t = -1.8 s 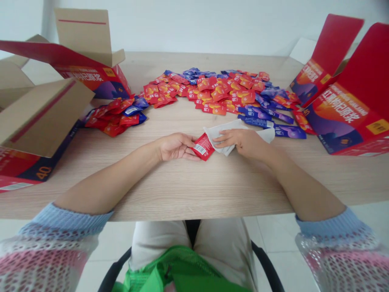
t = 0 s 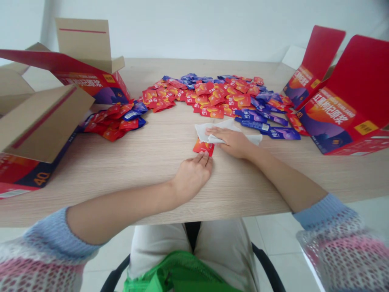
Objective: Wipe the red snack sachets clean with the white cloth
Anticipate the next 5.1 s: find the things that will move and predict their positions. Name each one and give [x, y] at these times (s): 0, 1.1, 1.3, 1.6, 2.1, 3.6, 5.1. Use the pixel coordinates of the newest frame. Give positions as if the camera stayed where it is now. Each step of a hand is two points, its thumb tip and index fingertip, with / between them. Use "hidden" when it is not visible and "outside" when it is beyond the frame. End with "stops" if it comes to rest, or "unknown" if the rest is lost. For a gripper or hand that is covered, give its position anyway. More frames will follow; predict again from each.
white cloth: [222, 131] [219, 131] [226, 128] [227, 129] [209, 139] [217, 134] [238, 143]
red snack sachet: [204, 147] [203, 146] [206, 142] [205, 141] [205, 139] [210, 137] [160, 129]
left hand: [204, 167]/[210, 161] [206, 171]/[209, 164] [207, 170]/[209, 166] [207, 170]/[209, 165] [207, 171]/[209, 166] [202, 164]/[205, 163] [165, 141]/[163, 143]
right hand: [217, 143]/[205, 133] [215, 146]/[205, 133] [219, 139]/[212, 127] [227, 139]/[214, 128] [214, 153]/[199, 143] [218, 142]/[208, 133] [222, 139]/[224, 135]

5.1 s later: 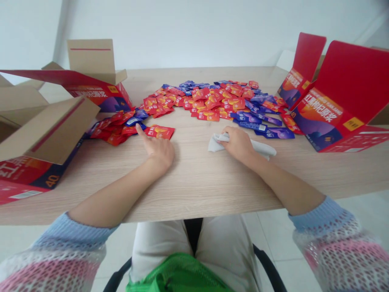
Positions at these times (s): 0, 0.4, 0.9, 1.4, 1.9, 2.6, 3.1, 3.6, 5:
white cloth: [234, 144] [233, 144] [233, 143] [235, 143] [231, 133] [228, 130] [237, 120] [234, 122] [212, 142]
red snack sachet: [160, 132] [159, 132] [127, 135] [122, 133] stops
red snack sachet: hidden hidden hidden hidden hidden [198, 111] [194, 159] [198, 151] [189, 140]
left hand: [165, 144]/[163, 146] [173, 146]/[179, 136] [154, 145]/[153, 146] [152, 131]/[150, 125] [158, 131]/[164, 129] [199, 122]/[206, 113] [183, 151]/[197, 150] [192, 154]/[198, 140] [193, 161]/[195, 123]
right hand: [219, 140]/[221, 136] [220, 140]/[221, 137] [219, 140]/[221, 138] [219, 141]/[221, 139] [222, 129]/[222, 124] [224, 127]/[223, 124] [237, 116]/[241, 115] [240, 117]/[243, 116] [194, 159]/[186, 149]

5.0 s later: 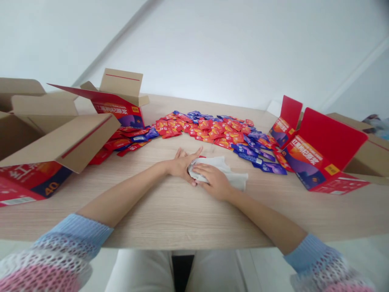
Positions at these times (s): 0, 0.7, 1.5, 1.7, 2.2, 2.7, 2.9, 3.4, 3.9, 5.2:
white cloth: [218, 169] [215, 169] [223, 165] [223, 164] [222, 176] [227, 166] [222, 174] [220, 181] [230, 168] [229, 175]
red snack sachet: [196, 164] [197, 164] [202, 172] [204, 170] [204, 168] [200, 169] [204, 171] stops
left hand: [197, 185]/[203, 149] [196, 188]/[201, 147] [205, 184]/[206, 162] [205, 182]/[205, 159] [205, 182]/[204, 156] [205, 183]/[206, 157] [205, 184]/[206, 158] [203, 184]/[205, 157] [204, 186]/[204, 157] [205, 187]/[204, 158]
right hand: [199, 183]/[192, 172] [204, 182]/[196, 184] [206, 172]/[203, 166] [206, 178]/[197, 172] [228, 159]/[221, 174] [240, 150]/[230, 148] [205, 174]/[203, 160] [210, 174]/[205, 174] [226, 156]/[223, 149] [223, 159]/[222, 161]

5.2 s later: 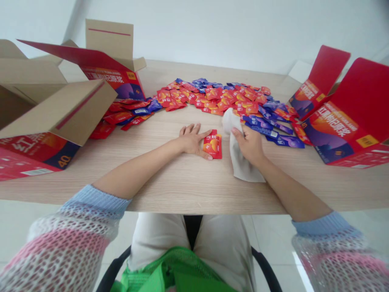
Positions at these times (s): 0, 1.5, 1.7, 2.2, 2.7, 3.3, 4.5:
white cloth: [238, 148] [230, 158] [236, 165] [252, 144] [236, 162] [242, 152] [239, 169]
right hand: [232, 131]/[231, 133] [216, 151]/[210, 141] [222, 145]/[224, 154] [251, 123]/[256, 139] [216, 140]/[217, 140] [234, 130]/[235, 140] [218, 161]/[209, 156]

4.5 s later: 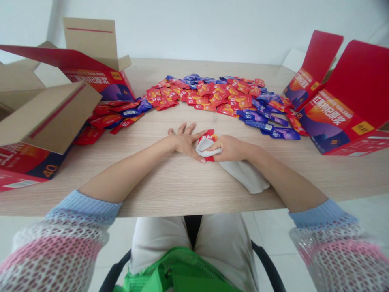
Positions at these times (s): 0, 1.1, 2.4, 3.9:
right hand: [212, 159]/[203, 155] [208, 155]/[203, 154] [217, 152]/[206, 147] [221, 153]/[208, 154]

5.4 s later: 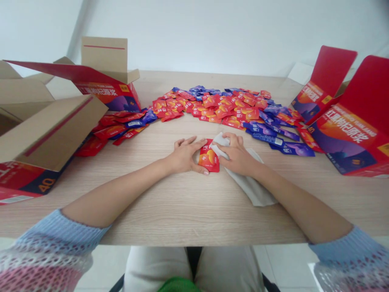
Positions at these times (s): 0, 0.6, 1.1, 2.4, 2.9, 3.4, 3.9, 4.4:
white cloth: [242, 172] [238, 169] [242, 174] [244, 184] [247, 186] [248, 183] [237, 179] [233, 187]
red snack sachet: [208, 157] [209, 158] [209, 157] [208, 156] [207, 155] [208, 154] [200, 159] [206, 154]
left hand: [209, 173]/[209, 142] [209, 174]/[208, 141] [209, 173]/[208, 141] [210, 174]/[208, 141] [209, 174]/[208, 140] [211, 174]/[207, 140] [195, 173]/[208, 144] [197, 175]/[208, 142]
right hand: [218, 158]/[211, 146] [216, 160]/[205, 149] [220, 163]/[206, 154] [220, 172]/[208, 155] [219, 167]/[208, 156] [225, 166]/[220, 166] [216, 165]/[206, 157] [210, 181]/[199, 167]

